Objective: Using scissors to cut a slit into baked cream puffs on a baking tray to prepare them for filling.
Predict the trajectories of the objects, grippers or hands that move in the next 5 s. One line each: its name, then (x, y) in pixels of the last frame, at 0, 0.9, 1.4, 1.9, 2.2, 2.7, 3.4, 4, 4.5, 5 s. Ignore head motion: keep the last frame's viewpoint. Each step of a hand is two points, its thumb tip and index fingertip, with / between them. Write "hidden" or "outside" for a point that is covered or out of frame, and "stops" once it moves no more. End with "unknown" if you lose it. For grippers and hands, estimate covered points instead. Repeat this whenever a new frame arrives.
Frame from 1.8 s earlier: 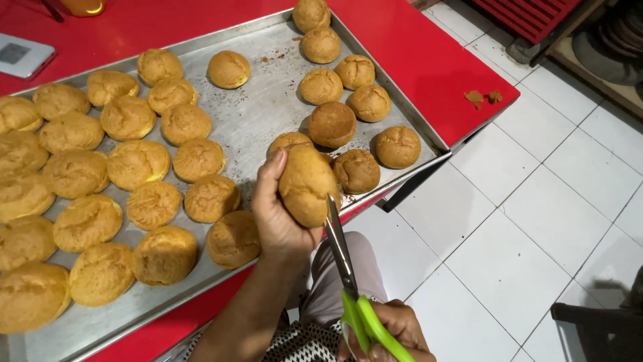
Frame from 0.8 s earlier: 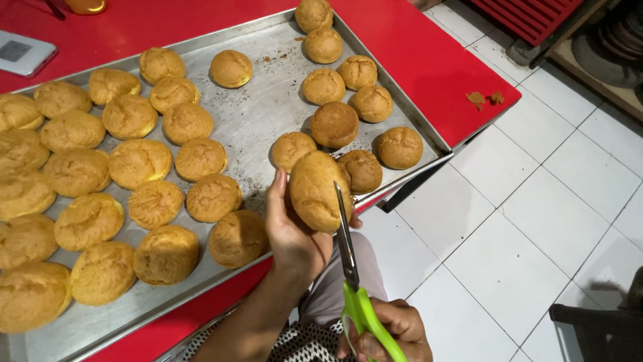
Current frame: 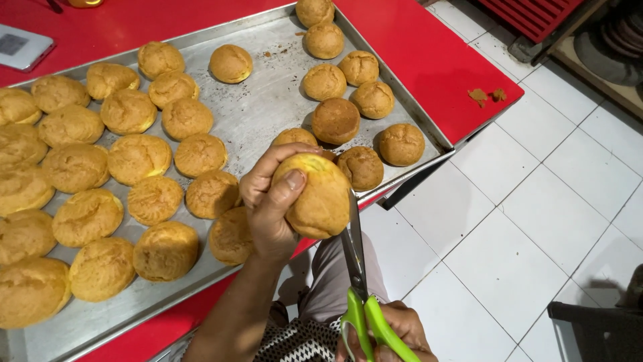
green-handled scissors: (360, 288) (356, 287) (364, 294) (401, 273) (396, 269) (372, 282) (355, 289) (354, 297) (355, 290) (346, 274)
golden cream puff: (313, 195) (321, 185) (317, 186) (351, 212) (351, 210) (335, 200) (313, 202) (303, 203) (317, 210) (316, 199)
left hand: (298, 179)/(312, 152) (289, 197)/(302, 154) (292, 200)/(293, 142) (331, 274)/(333, 170) (346, 272)/(332, 178) (338, 271)/(313, 147) (340, 250)/(312, 152) (326, 242)/(299, 155) (334, 264)/(313, 162) (334, 236)/(321, 152)
right hand: (382, 347)/(351, 341) (363, 342)/(347, 324) (388, 356)/(359, 333) (438, 324)/(409, 320) (435, 312)/(390, 334) (387, 348)/(362, 323) (369, 350)/(345, 326) (388, 360)/(353, 337) (372, 350)/(349, 339) (355, 330)/(340, 322)

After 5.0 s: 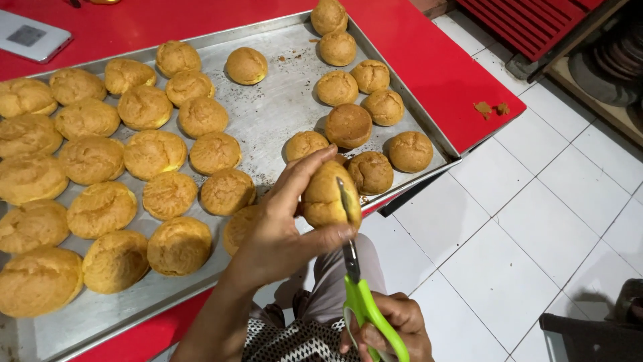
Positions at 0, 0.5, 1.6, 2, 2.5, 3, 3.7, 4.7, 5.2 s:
green-handled scissors: (354, 273) (358, 281) (353, 300) (367, 301) (364, 296) (356, 288) (360, 285) (479, 214) (464, 197)
golden cream puff: (332, 197) (320, 193) (296, 205) (296, 208) (288, 207) (295, 214) (298, 206) (296, 106) (296, 106)
left hand: (350, 233)/(336, 153) (312, 188)/(316, 156) (282, 200)/(290, 170) (285, 207)/(292, 168) (275, 209)/(284, 164) (281, 221)/(298, 174) (280, 192)/(291, 174) (271, 79)/(253, 81) (245, 85)/(244, 51)
right hand: (362, 327)/(346, 320) (375, 342)/(357, 334) (366, 342)/(372, 329) (391, 348)/(390, 349) (381, 353)/(389, 347) (366, 337)/(380, 347) (389, 349)/(384, 349) (485, 266)/(450, 255) (469, 241)/(438, 232)

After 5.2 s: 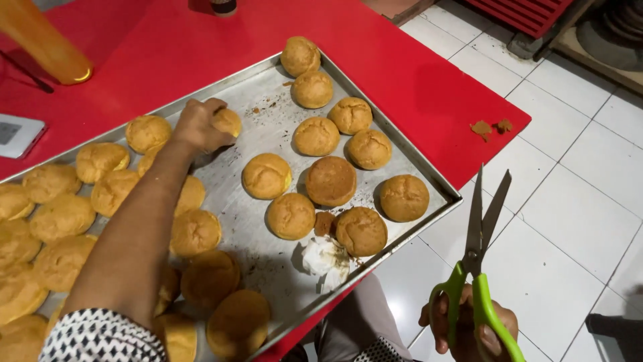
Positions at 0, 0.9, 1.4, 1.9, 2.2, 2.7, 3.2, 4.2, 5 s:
green-handled scissors: (472, 261) (417, 284) (389, 322) (406, 351) outside outside outside outside outside
golden cream puff: (222, 125) (272, 138) (329, 198) (331, 229) (344, 235) (354, 248) (345, 251) (372, 278) (362, 291)
left hand: (227, 142)/(221, 106) (280, 142)/(275, 105) (329, 210)/(342, 148) (358, 278)/(334, 167) (367, 275)/(344, 190) (375, 287)/(345, 205) (367, 284)/(339, 209) (383, 339)/(386, 232) (373, 335)/(348, 239)
right hand: (484, 322)/(447, 305) (438, 348)/(403, 322) outside outside outside outside outside outside outside

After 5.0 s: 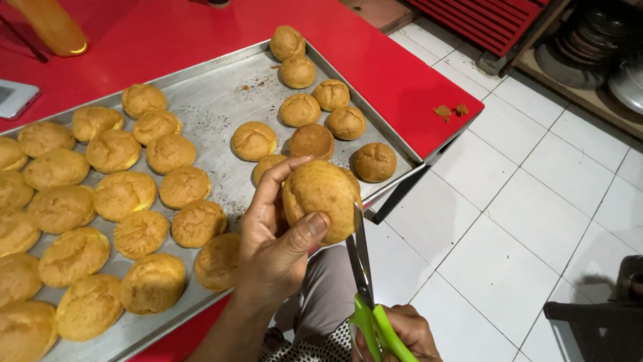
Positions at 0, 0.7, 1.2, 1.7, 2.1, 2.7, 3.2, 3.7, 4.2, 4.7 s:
green-handled scissors: (366, 296) (363, 306) (355, 301) (356, 298) (348, 299) (336, 293) (341, 298) (330, 290) (336, 294) (342, 303)
golden cream puff: (320, 201) (309, 209) (299, 219) (306, 208) (291, 216) (283, 211) (277, 218) (281, 210) (266, 210) (266, 227)
left hand: (324, 224)/(309, 160) (299, 228)/(296, 164) (296, 243)/(299, 174) (308, 241)/(284, 165) (291, 252)/(285, 174) (290, 254)/(262, 163) (295, 261)/(274, 181) (276, 243)/(257, 167) (264, 241)/(243, 172) (262, 259)/(255, 189)
right hand: (390, 352)/(357, 338) (394, 354)/(358, 348) (374, 356)/(348, 343) (376, 352)/(353, 343) (369, 352)/(354, 353) (346, 351)/(340, 346) (362, 356)/(340, 347) (343, 346)/(327, 334) (358, 347)/(338, 345) (356, 353)/(357, 352)

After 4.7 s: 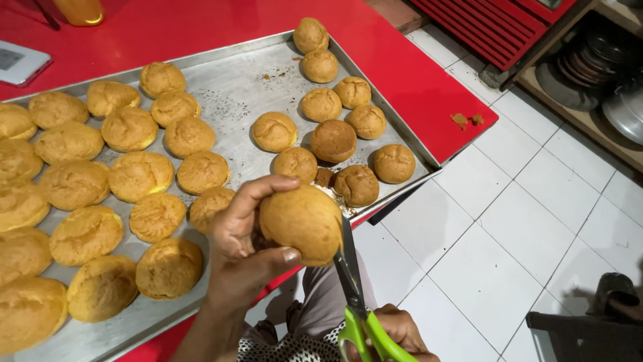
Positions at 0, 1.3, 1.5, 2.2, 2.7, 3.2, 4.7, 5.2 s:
green-handled scissors: (357, 305) (373, 284) (374, 282) (349, 297) (349, 297) (352, 294) (405, 242) (422, 226)
golden cream puff: (301, 223) (311, 231) (313, 233) (303, 228) (281, 215) (279, 217) (207, 91) (213, 81)
left hand: (297, 255)/(292, 185) (306, 295)/(284, 198) (317, 290)/(293, 201) (327, 277)/(284, 180) (272, 225)/(281, 181) (263, 212)/(281, 186) (219, 69)/(208, 81) (231, 87)/(197, 66)
right hand: (370, 356)/(369, 355) (406, 337)/(388, 327) (410, 332)/(388, 322) (361, 360)/(342, 335) outside/(349, 348) outside/(370, 351) (418, 306)/(391, 282) (429, 270)/(407, 256)

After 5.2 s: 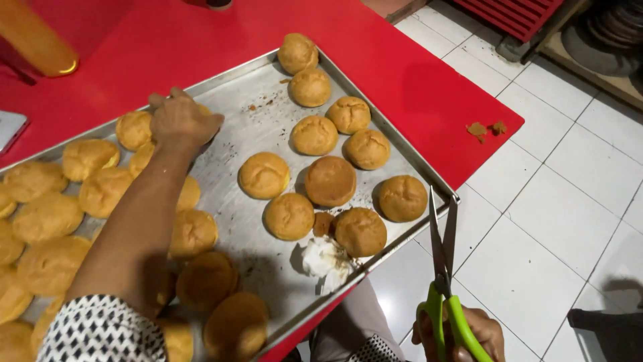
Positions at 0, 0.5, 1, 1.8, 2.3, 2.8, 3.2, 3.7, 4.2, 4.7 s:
green-handled scissors: (443, 282) (440, 272) (449, 277) (450, 283) (451, 282) (452, 287) (450, 298) outside outside outside
golden cream puff: (264, 175) (264, 175) (267, 165) (214, 146) (206, 143) stops
golden-brown cream puff: (289, 216) (289, 216) (289, 216) (289, 216) (289, 216) (296, 214) (265, 182) (313, 222) (293, 355) outside
left hand: (218, 120)/(179, 102) (210, 123)/(192, 97) (264, 189)/(277, 149) (212, 164)/(220, 132) (232, 220)/(215, 203) (284, 238)/(304, 187) (253, 182)/(279, 158) (298, 196)/(319, 156) (235, 293)/(281, 273) (272, 327)/(289, 295)
right hand: (456, 346)/(428, 317) (450, 327)/(427, 306) (461, 341)/(431, 318) (464, 346)/(435, 324) (466, 350)/(432, 326) (470, 355)/(439, 328) outside/(432, 347) outside outside outside

